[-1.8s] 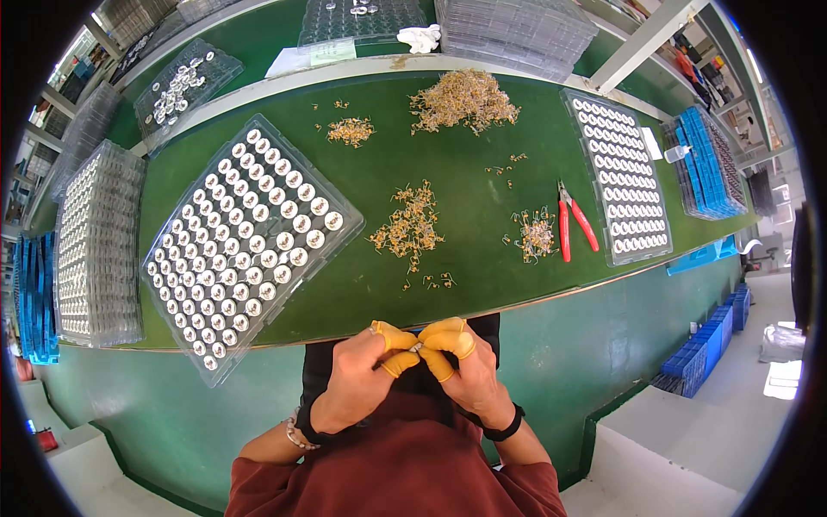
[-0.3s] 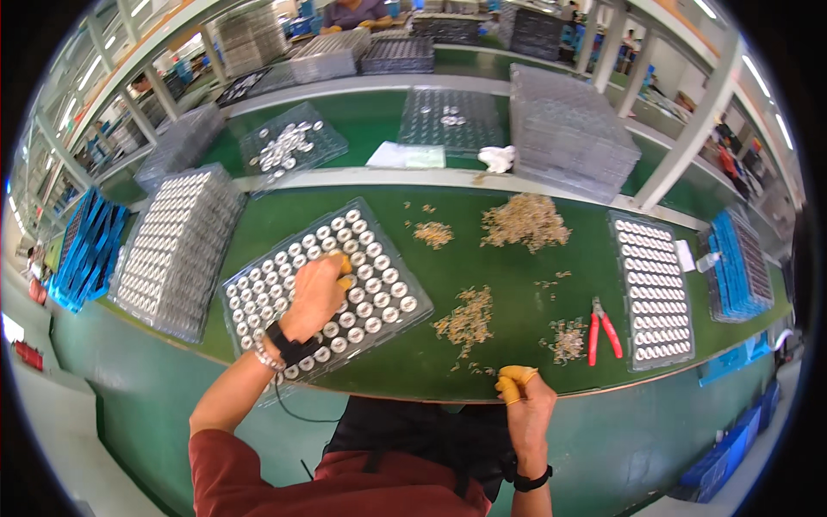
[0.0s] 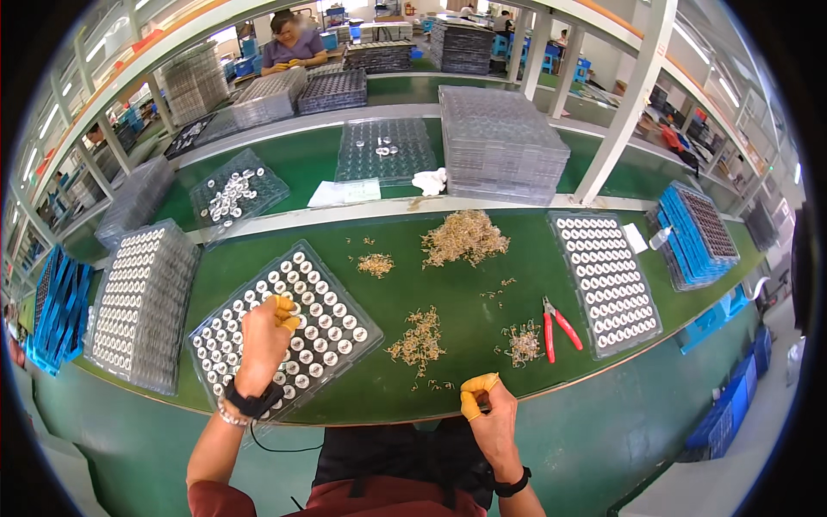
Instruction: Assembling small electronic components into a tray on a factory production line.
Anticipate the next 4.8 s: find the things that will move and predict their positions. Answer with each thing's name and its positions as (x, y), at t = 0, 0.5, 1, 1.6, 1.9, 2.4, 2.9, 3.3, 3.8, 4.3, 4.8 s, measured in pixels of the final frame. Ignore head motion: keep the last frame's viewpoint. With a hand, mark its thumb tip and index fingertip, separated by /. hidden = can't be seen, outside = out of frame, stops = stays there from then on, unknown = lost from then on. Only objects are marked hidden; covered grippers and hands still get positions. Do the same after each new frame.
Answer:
small round white disc component: (292, 314) (408, 415) (412, 420) (412, 419) (405, 417) (397, 405) (411, 413) (421, 422) stops
left hand: (296, 321)/(293, 313) (401, 417)/(403, 409) (405, 418)/(408, 415) (407, 424)/(407, 413) (399, 420)/(402, 407) (390, 404)/(400, 394) (405, 413)/(411, 401) (416, 425)/(418, 417) stops
right hand: (464, 393)/(468, 389) (419, 414)/(425, 402) (417, 417)/(425, 408) (414, 422)/(423, 413) (415, 422)/(426, 408) (461, 384)/(462, 376) (466, 387)/(465, 373) (432, 418)/(433, 408) (428, 423)/(432, 415) (428, 424)/(435, 416) (423, 427)/(427, 418)

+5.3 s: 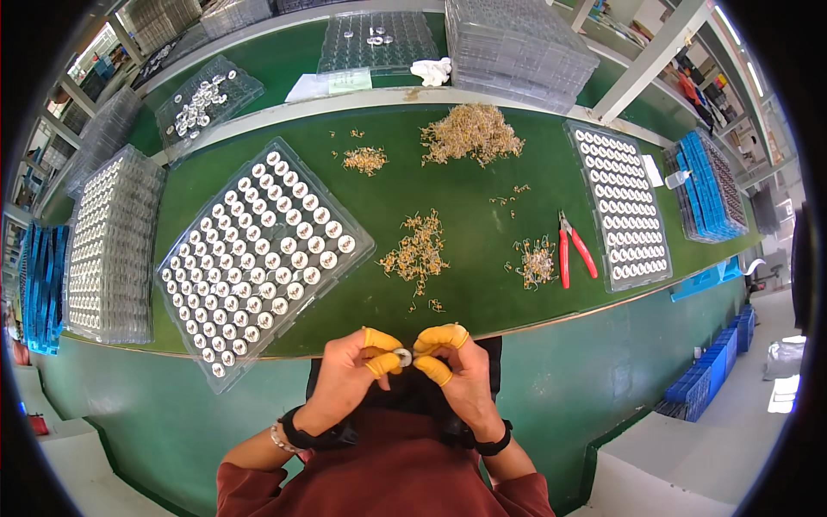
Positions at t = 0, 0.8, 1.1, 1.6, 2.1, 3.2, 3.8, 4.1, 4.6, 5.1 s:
small round white disc component: hidden hidden hidden hidden (272, 262) (391, 341) (407, 348) (411, 351) (421, 364) (415, 364)
left hand: (395, 357)/(395, 348) (276, 231)/(271, 226) (268, 225)/(264, 219) (254, 217)/(247, 210) (260, 258)/(260, 241) (384, 345)/(388, 333) (401, 352)/(406, 342) (405, 354)/(408, 345) (413, 365)/(416, 358) (409, 363)/(413, 358)
right hand: (420, 355)/(428, 339) (452, 307)/(459, 305) (452, 315)/(461, 310) (474, 300)/(479, 293) (464, 319)/(470, 310) (444, 329)/(450, 320) (458, 324)/(467, 318) (457, 327)/(465, 321) (431, 361)/(438, 351) (430, 362)/(435, 356)

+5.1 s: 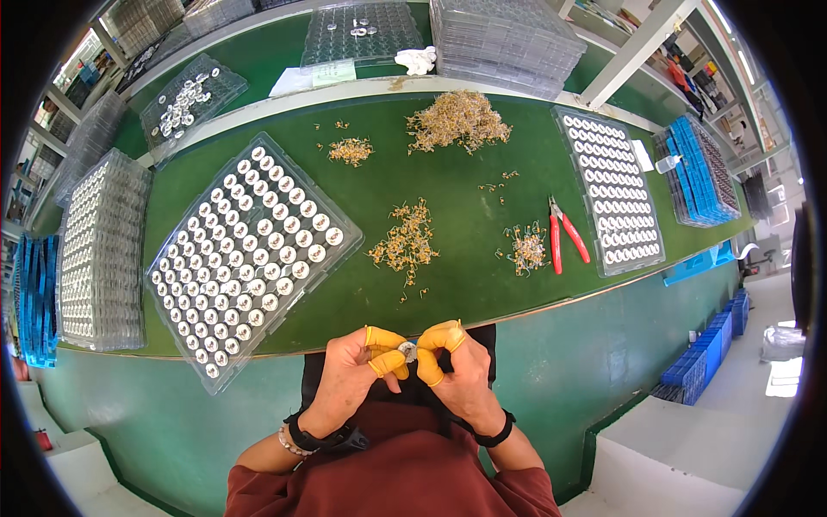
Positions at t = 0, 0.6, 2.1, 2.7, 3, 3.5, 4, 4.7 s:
small round white disc component: (407, 352) (405, 348) (404, 345) (402, 344) (399, 343) (398, 343) (256, 253) hidden
left hand: (402, 351)/(405, 346) (403, 358)/(401, 337) (400, 352)/(400, 338) (398, 348)/(400, 338) (398, 350)/(399, 340) (397, 350)/(396, 339) (250, 259)/(248, 249) (250, 209)/(245, 203)
right hand: (422, 349)/(428, 343) (412, 349)/(426, 336) (415, 342)/(420, 334) (413, 340)/(419, 332) (408, 344)/(414, 337) (404, 347)/(411, 326) (431, 312)/(432, 303) (431, 305)/(431, 297)

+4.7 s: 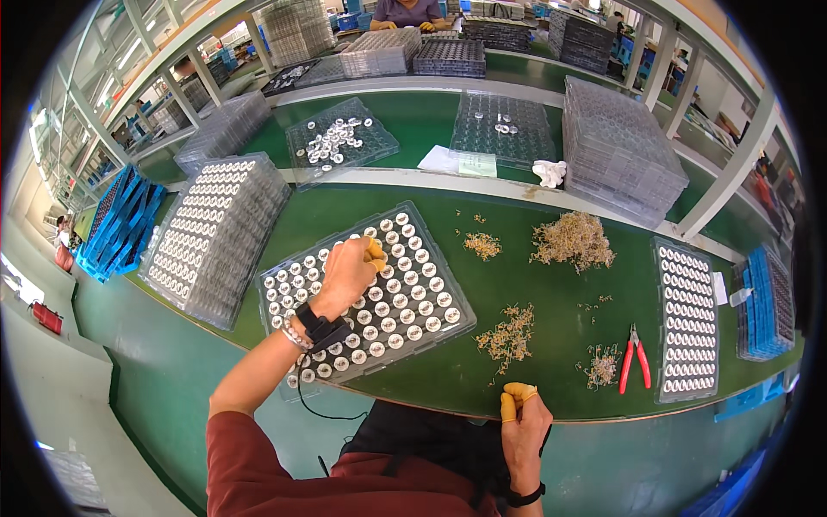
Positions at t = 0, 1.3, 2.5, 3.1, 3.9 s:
small round white disc component: hidden (396, 360) (461, 418) (455, 412) (453, 415)
left hand: (379, 263)/(375, 256) (391, 359)/(395, 344) (454, 418)/(459, 411) stops
right hand: (507, 395)/(510, 388) (499, 390)/(507, 385) (503, 391)/(510, 390) (471, 410)/(475, 405) (461, 412)/(472, 406)

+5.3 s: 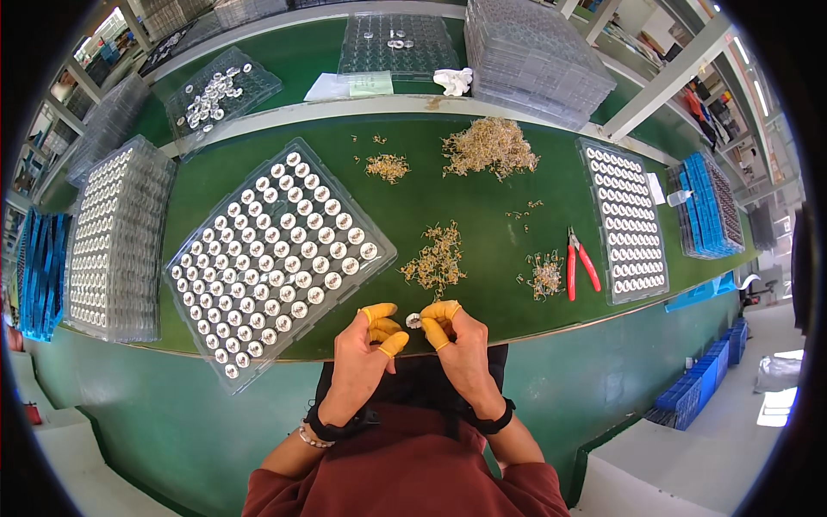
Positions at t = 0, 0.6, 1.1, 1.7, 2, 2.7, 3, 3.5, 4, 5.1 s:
small round white disc component: (413, 321) (396, 326) (399, 336) (419, 353) (423, 359) (423, 362) (354, 334) hidden hidden hidden
left hand: (401, 335)/(395, 314) (390, 329)/(397, 314) (393, 337)/(402, 322) (414, 355)/(417, 346) (419, 361)/(422, 352) (415, 367)/(416, 355) (350, 334)/(349, 325) (267, 211)/(264, 207) (267, 195)/(265, 188) (399, 351)/(401, 341)
right hand: (427, 323)/(429, 315) (445, 308)/(452, 299) (474, 304)/(477, 295) (444, 344)/(448, 337) (435, 354)/(439, 351) (429, 364)/(435, 352) (448, 320)/(460, 310) (462, 310)/(470, 309) (471, 315)/(476, 311) (418, 344)/(425, 336)

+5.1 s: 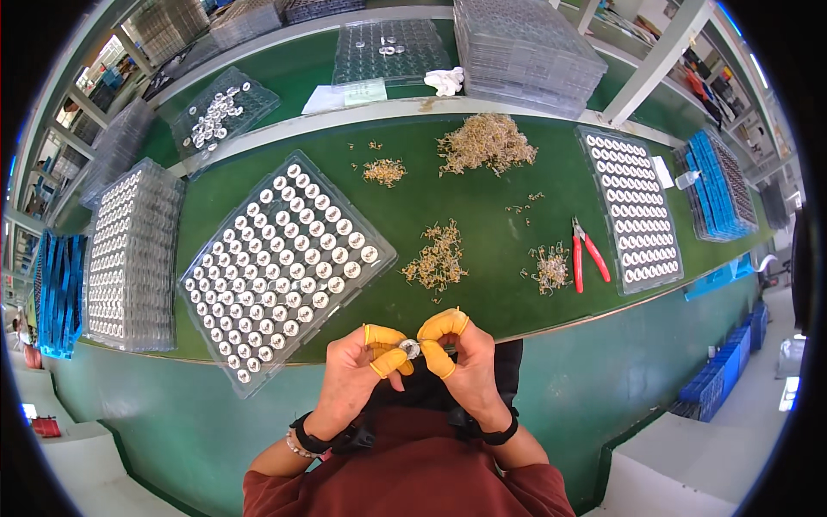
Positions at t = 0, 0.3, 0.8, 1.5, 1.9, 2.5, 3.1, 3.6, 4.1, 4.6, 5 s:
small round white disc component: (410, 349) (413, 351) (412, 349) (396, 332) (402, 337) (415, 341) (413, 346) (415, 349) (420, 351) (426, 358) (424, 361)
left hand: (402, 352)/(403, 341) (404, 353)/(409, 344) (408, 356)/(405, 341) (388, 336)/(396, 321) (397, 339)/(406, 326) (410, 346)/(411, 334) (409, 349)/(410, 338) (411, 351)/(414, 339) (415, 354)/(418, 341) (419, 360)/(423, 353) (417, 361)/(421, 357)
right hand: (421, 344)/(427, 335) (420, 349)/(429, 338) (416, 351)/(426, 342) (453, 303)/(457, 294) (450, 300)/(455, 291) (473, 301)/(482, 297) (462, 300)/(466, 295) (466, 296)/(480, 296) (481, 303)/(487, 299) (443, 351)/(446, 343) (437, 357)/(440, 350)

